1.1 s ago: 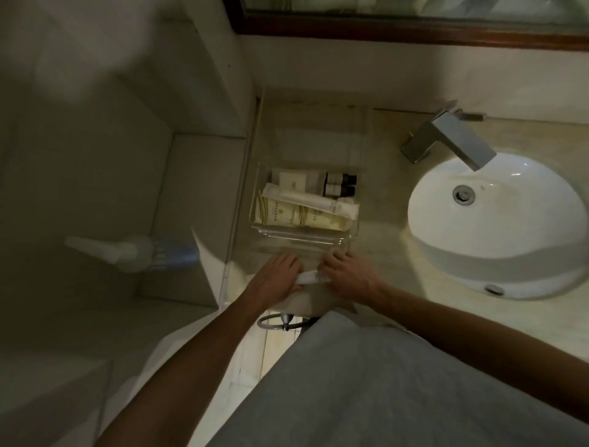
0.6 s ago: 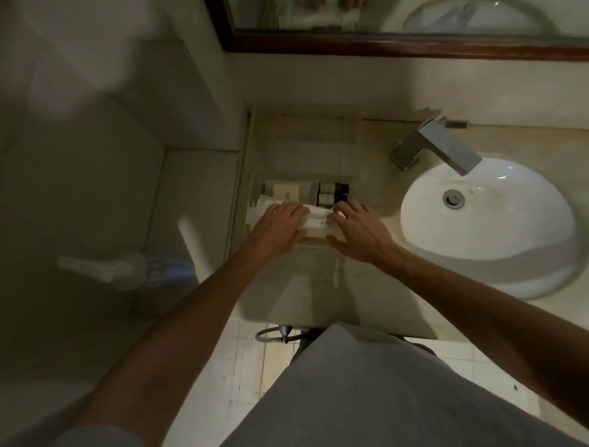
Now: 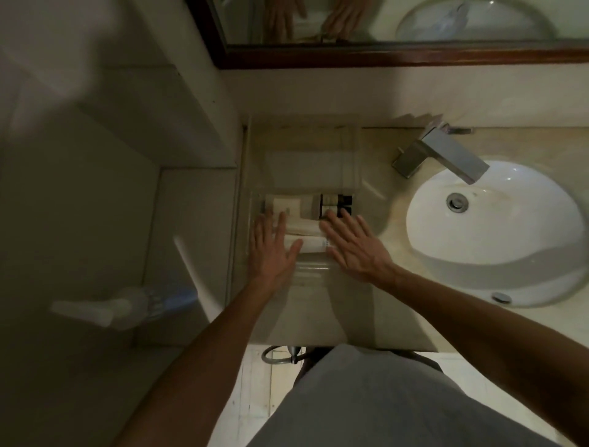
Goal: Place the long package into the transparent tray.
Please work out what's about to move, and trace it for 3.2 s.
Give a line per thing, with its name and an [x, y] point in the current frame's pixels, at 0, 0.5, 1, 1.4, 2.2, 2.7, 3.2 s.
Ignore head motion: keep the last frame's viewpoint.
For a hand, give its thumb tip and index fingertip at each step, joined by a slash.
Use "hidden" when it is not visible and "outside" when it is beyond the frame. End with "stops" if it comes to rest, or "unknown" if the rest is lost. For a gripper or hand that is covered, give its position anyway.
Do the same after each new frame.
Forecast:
transparent toiletry tray: [304, 229] [304, 229] [303, 228] [302, 229] [302, 209] [304, 191] [304, 156]
left hand: [299, 238]/[280, 212] [298, 242]/[281, 214] [247, 237]/[252, 248] [277, 259]/[248, 231] [277, 247]/[251, 209] [270, 228]/[263, 201] [268, 195]/[272, 163]
right hand: [327, 246]/[326, 218] [329, 245]/[328, 216] [359, 232]/[358, 248] [342, 257]/[363, 235] [336, 247]/[355, 211] [340, 233]/[341, 199] [337, 196]/[345, 153]

